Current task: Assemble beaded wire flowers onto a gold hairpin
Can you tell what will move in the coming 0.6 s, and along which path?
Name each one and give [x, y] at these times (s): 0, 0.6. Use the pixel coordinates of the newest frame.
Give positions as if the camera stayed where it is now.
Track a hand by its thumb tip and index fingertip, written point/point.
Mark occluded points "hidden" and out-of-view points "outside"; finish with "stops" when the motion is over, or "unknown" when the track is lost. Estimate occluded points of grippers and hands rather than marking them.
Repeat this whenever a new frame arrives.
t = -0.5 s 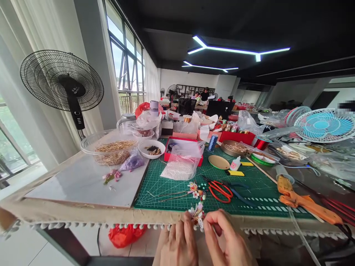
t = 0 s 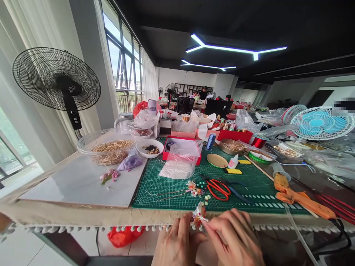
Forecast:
beaded flower hairpin: [200, 214] [206, 217]
left hand: [189, 232]/[194, 217] [193, 227]/[200, 223]
right hand: [210, 221]/[210, 233] [217, 221]/[218, 231]

